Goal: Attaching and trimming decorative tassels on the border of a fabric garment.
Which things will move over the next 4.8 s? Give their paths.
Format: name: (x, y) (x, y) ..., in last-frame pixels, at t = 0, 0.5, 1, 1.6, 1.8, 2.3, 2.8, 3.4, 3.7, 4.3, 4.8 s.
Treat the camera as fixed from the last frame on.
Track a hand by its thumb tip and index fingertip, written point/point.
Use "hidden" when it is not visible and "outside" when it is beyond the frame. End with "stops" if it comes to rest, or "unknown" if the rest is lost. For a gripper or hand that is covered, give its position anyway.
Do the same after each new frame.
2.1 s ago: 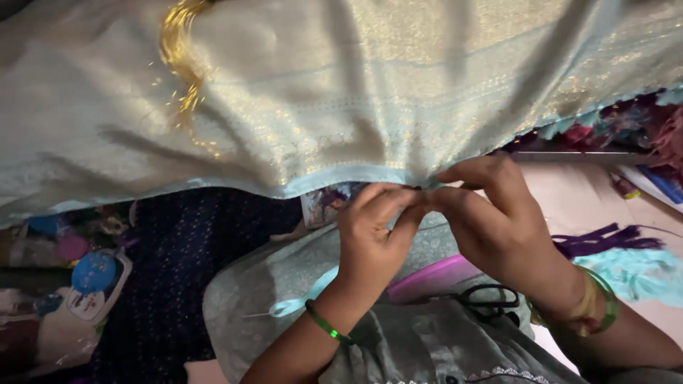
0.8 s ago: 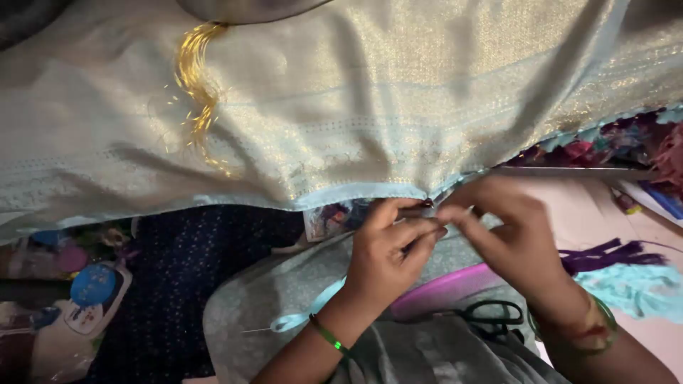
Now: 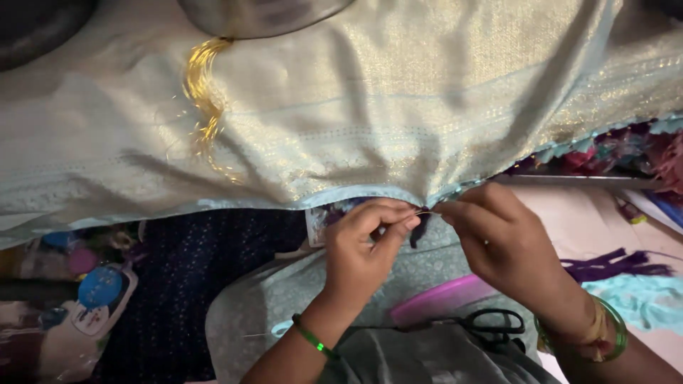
black-handled scissors: (475, 322) (475, 322) (475, 322) (475, 322) (475, 322) (475, 322) (475, 322) (475, 322) (474, 332) (513, 331) (525, 273)
purple silk thread bundle: (419, 226) (422, 221) (413, 206) (420, 208) (423, 208) (429, 209) (423, 232) (425, 210) (417, 208) (421, 214) (415, 208)
pale blue and gold saree: (357, 117) (358, 122) (349, 115) (341, 110) (349, 117) (359, 116) (355, 120) (362, 117) (354, 115) (355, 112) (346, 121)
single gold thread strand: (425, 212) (424, 210) (422, 208) (430, 214) (432, 217) (439, 222) (431, 221) (433, 231) (418, 193) (421, 200) (411, 201)
left hand: (410, 218)/(408, 214) (410, 214)/(404, 218) (424, 223)/(421, 213) (404, 221)/(396, 216) (413, 221)/(408, 213) (434, 227)/(430, 223) (407, 215)/(405, 220) (432, 229)/(429, 225) (416, 211)/(412, 211) (419, 216)/(418, 215) (403, 209)/(399, 210)
right hand: (455, 221)/(442, 204) (466, 217)/(441, 202) (443, 215)/(437, 203) (419, 219)/(405, 202) (436, 217)/(429, 200) (480, 210)/(485, 190) (459, 223)/(466, 223) (455, 269)/(446, 262) (500, 333)/(489, 318) (558, 358)/(537, 335) (571, 339)/(569, 313)

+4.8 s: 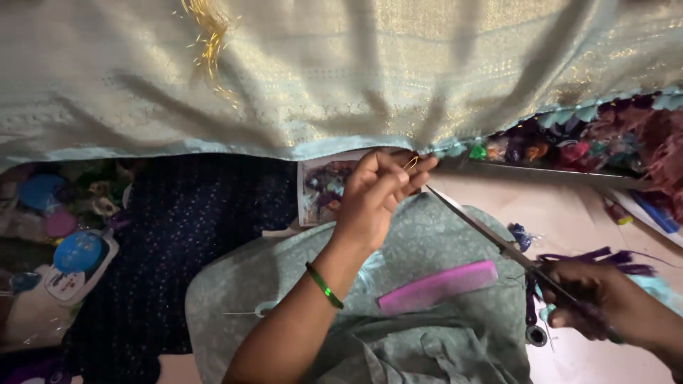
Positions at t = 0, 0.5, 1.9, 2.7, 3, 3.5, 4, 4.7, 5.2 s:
black-handled scissors: (514, 256) (501, 231) (536, 245) (522, 208) (515, 191) (493, 183) (498, 246) (454, 267) (454, 267)
purple silk thread bundle: (414, 171) (418, 166) (413, 171) (412, 192) (415, 186) (412, 186) (368, 209) (343, 244) (313, 244)
left hand: (402, 171)/(398, 172) (403, 176)/(400, 176) (431, 157)/(423, 141) (414, 171)/(423, 171) (413, 177)/(424, 175) (411, 179)/(421, 179) (379, 229)/(385, 236) (331, 282)/(342, 288) (285, 247)/(298, 249)
right hand: (554, 320)/(553, 296) (523, 293)/(532, 279) (562, 299)/(566, 272) unknown

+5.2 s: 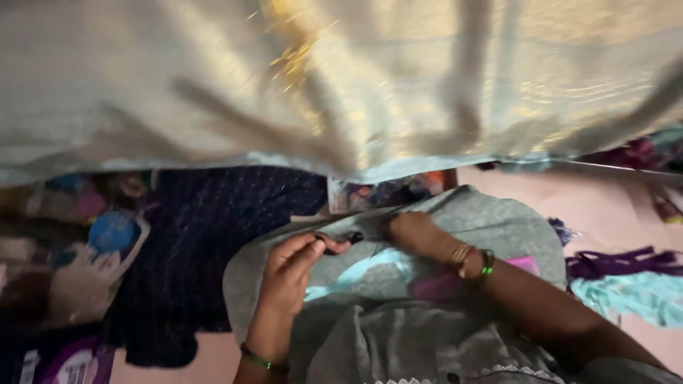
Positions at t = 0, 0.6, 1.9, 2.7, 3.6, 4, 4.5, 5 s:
purple silk thread bundle: (344, 239) (390, 206) hidden hidden hidden hidden hidden hidden
pale blue and gold saree: (390, 80) (390, 80) (426, 95) (419, 99) (419, 97) (421, 98) (419, 97) (426, 93)
left hand: (318, 246)/(331, 248) (354, 208)/(365, 205) (459, 194)/(468, 186) (463, 208)/(466, 196) (459, 198)/(470, 217) (462, 197)/(478, 218) (457, 200)/(469, 218) (494, 204)/(501, 197)
right hand: (395, 235)/(401, 234) (421, 209)/(418, 196) (493, 213)/(489, 212) (499, 217)/(490, 199) (484, 219)/(479, 211) (477, 220)/(477, 209) (496, 218)/(492, 204) (531, 203)/(539, 178)

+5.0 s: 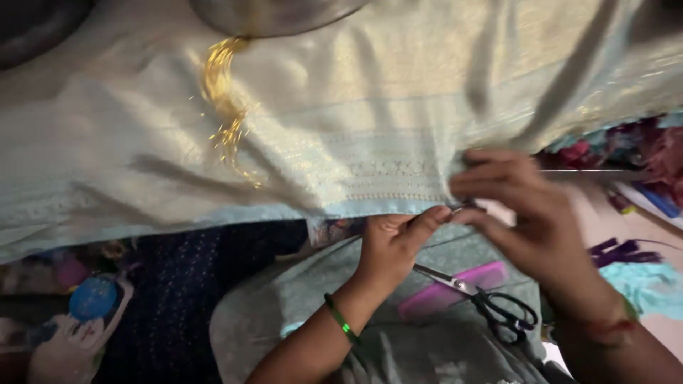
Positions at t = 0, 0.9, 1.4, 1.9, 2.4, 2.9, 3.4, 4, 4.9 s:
black-handled scissors: (465, 288) (465, 288) (465, 288) (465, 288) (465, 288) (465, 288) (465, 288) (459, 299) (463, 322)
pink comb: (452, 291) (452, 291) (452, 291) (452, 291) (452, 291) (452, 291) (452, 291) (452, 291) (501, 200)
purple silk thread bundle: hidden (422, 212) (537, 131) (555, 221) (406, 245) (415, 215) (431, 213) (433, 193) (381, 230)
pale blue and gold saree: (363, 126) (357, 122) (356, 123) (376, 132) (344, 111) (360, 116) (347, 134) (348, 127) (332, 110)
left hand: (439, 213)/(445, 205) (417, 193)/(439, 202) (406, 192)/(426, 193) (429, 217)/(434, 202) (412, 204)/(426, 204) (409, 219)/(405, 219) (421, 199)/(419, 194) (422, 189)/(421, 180) (415, 185)/(415, 201)
right hand: (464, 209)/(464, 188) (472, 170)/(476, 168) unknown

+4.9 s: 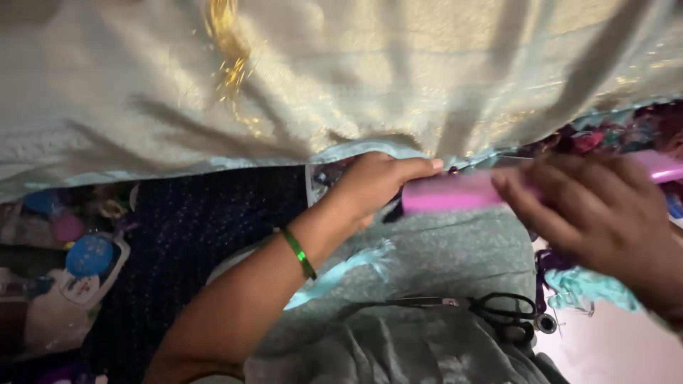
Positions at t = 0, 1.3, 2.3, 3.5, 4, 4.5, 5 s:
pink comb: (534, 183) (469, 281) stops
purple silk thread bundle: (395, 209) (435, 201) (448, 217) (451, 196) (465, 196) (435, 209) (437, 200)
pale blue and gold saree: (357, 77) (385, 95) (381, 96) (379, 82) (395, 78) (386, 100) (400, 86)
left hand: (437, 165)/(433, 182) (439, 216)/(435, 211) (425, 200)/(426, 202) (441, 192)/(445, 187) (461, 179)/(467, 183) (453, 178)/(453, 176) (450, 186)/(451, 195)
right hand: (523, 203)/(495, 184) (446, 183)/(431, 182) (460, 200)/(435, 218) (461, 189)/(446, 193) (493, 194)/(496, 189) (324, 60)/(301, 35) (465, 194)/(455, 179)

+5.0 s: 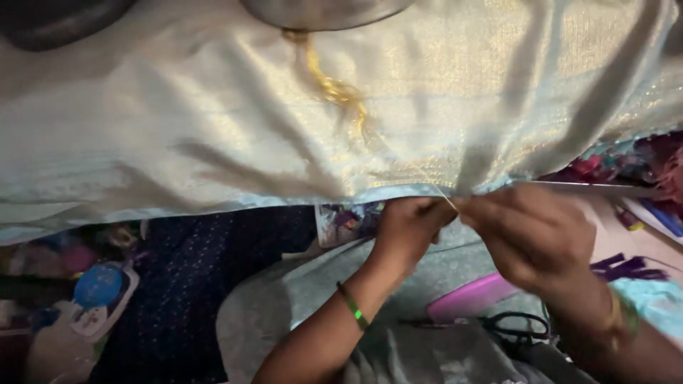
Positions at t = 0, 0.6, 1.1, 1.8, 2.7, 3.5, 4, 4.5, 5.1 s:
purple silk thread bundle: (444, 219) (446, 208) (461, 208) (433, 213) hidden (408, 232) (412, 233) (416, 234) hidden
pale blue and gold saree: (406, 112) (401, 113) (390, 113) (384, 111) (389, 94) (384, 112) (400, 107) (394, 116) (413, 109)
single gold thread strand: (440, 192) hidden hidden (434, 237) hidden (426, 204) (430, 208) (435, 212) hidden
left hand: (455, 205)/(457, 214) (430, 199)/(442, 203) (444, 208)/(451, 211) (431, 202)/(435, 205) (407, 203)/(411, 193) (409, 210)/(408, 205) (397, 212)/(393, 210) (420, 217)/(419, 211) (421, 213)/(421, 204)
right hand: (473, 215)/(463, 201) (579, 256)/(558, 249) (467, 268)/(447, 224) (446, 249)/(448, 233) (415, 196)/(401, 185) (460, 222)/(440, 211) (409, 199)/(395, 189) (459, 215)/(444, 201) (426, 200)/(407, 191)

